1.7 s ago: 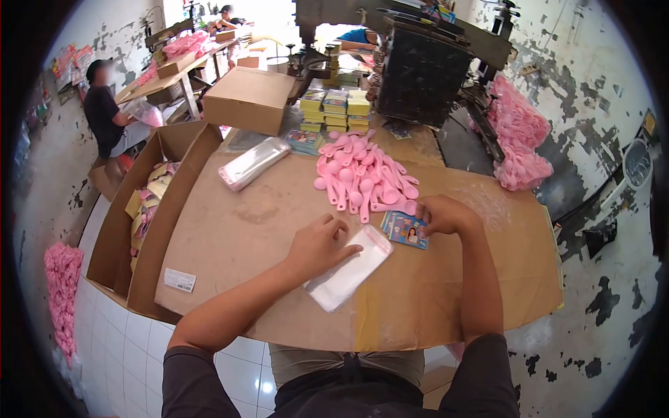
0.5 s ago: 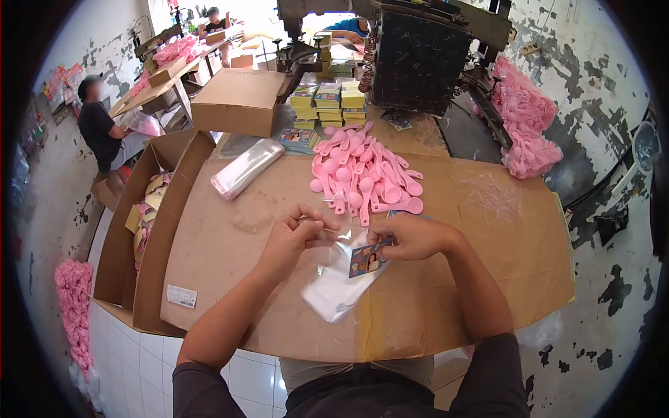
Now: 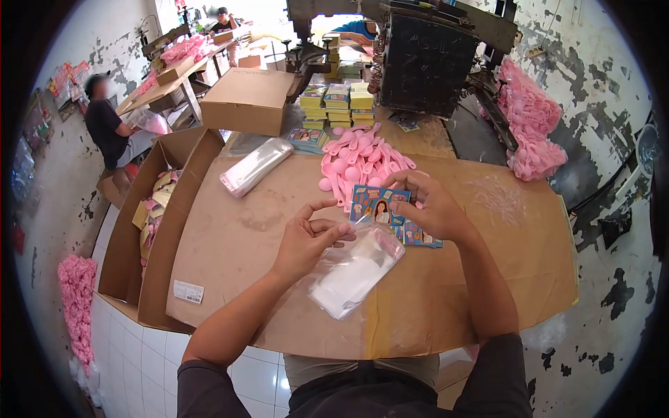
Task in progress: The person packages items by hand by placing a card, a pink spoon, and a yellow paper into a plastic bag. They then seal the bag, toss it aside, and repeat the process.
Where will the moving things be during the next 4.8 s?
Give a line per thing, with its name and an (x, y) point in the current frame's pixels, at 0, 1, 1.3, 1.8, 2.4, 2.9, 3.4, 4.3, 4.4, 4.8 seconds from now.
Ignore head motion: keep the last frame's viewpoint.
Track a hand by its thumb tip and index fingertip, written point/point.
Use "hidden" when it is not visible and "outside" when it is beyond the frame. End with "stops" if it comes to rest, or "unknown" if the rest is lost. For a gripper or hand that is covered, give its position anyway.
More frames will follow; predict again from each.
blue picture card with yellow back: (378, 206) (345, 230) (340, 251) stops
clear plastic bag: (353, 251) (337, 256) (336, 258) stops
pink plastic spoon: hidden hidden hidden hidden hidden (406, 181) (409, 174) (370, 202) (363, 203) (357, 195)
left hand: (345, 227)/(336, 203) (342, 226)/(336, 205) (344, 228)/(339, 207) (348, 233)/(351, 220) (347, 234)/(350, 222) (347, 234)/(351, 224) (345, 232)/(349, 221) (345, 232)/(346, 214) stops
right hand: (394, 206)/(385, 189) (363, 229)/(362, 209) (358, 239)/(355, 223) (363, 236)/(359, 225) (403, 192)/(400, 175) (414, 188)/(410, 172) (424, 183)/(419, 167) (374, 197)/(374, 162) (367, 199)/(367, 159) (362, 190)/(358, 152)

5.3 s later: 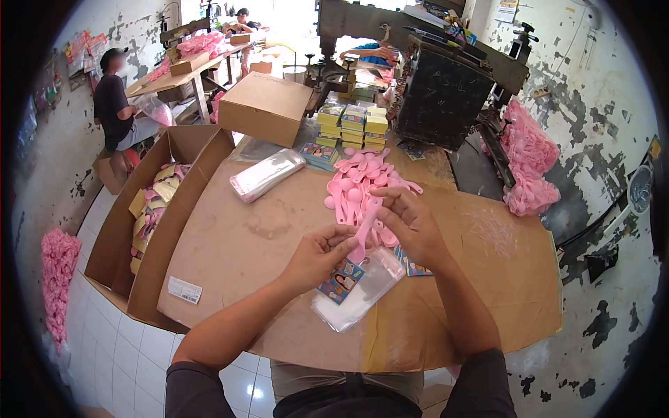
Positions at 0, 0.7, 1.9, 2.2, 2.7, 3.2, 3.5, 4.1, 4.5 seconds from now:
blue picture card with yellow back: (341, 280) (339, 281) (344, 289) (360, 295) (355, 284) (352, 290) (350, 294) (356, 282) (353, 274)
clear plastic bag: (341, 280) (339, 281) (346, 282) (361, 275) (357, 273) (354, 279) (354, 283) (357, 272) (352, 263)
pink plastic spoon: (365, 230) (363, 233) (350, 276) (373, 255) (356, 258) (356, 269) (359, 271) (358, 256) (346, 246)
left hand: (355, 241)/(362, 232) (351, 238)/(360, 230) (357, 251)/(367, 239) (364, 263)/(367, 227) (358, 246)/(366, 229) (357, 254)/(360, 232) (360, 258)/(367, 234) (354, 235)/(360, 219) (345, 230)/(348, 215)
right hand: (377, 213)/(373, 192) (386, 213)/(381, 195) (375, 240)/(369, 236) (393, 233)/(391, 227) (380, 229)/(378, 222) (367, 242)/(367, 228) (380, 225)/(384, 213) (506, 225)/(506, 208) (365, 250)/(359, 229)

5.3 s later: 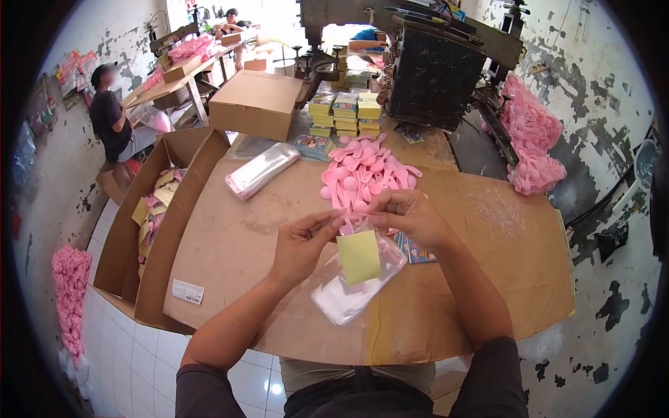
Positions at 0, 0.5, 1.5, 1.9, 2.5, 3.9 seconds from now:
blue picture card with yellow back: (359, 256) (361, 258) (361, 240) (252, 150) hidden hidden
clear plastic bag: (358, 250) (361, 253) (358, 234) (249, 152) hidden hidden
pink plastic spoon: (348, 229) (352, 233) (355, 215) hidden hidden hidden
blue picture card with yellow back: (421, 251) (421, 251) (421, 251) (421, 251) (425, 249) (362, 238)
left hand: (336, 223)/(343, 212) (340, 226)/(347, 217) (344, 227)/(347, 209) (229, 162)/(233, 156) (360, 254)/(350, 236) (361, 245)/(356, 212)
right hand: (371, 219)/(366, 213) (375, 222)/(367, 219) (370, 231)/(362, 203) (409, 219)/(405, 202) (432, 247)/(429, 226) (380, 224)/(377, 220)

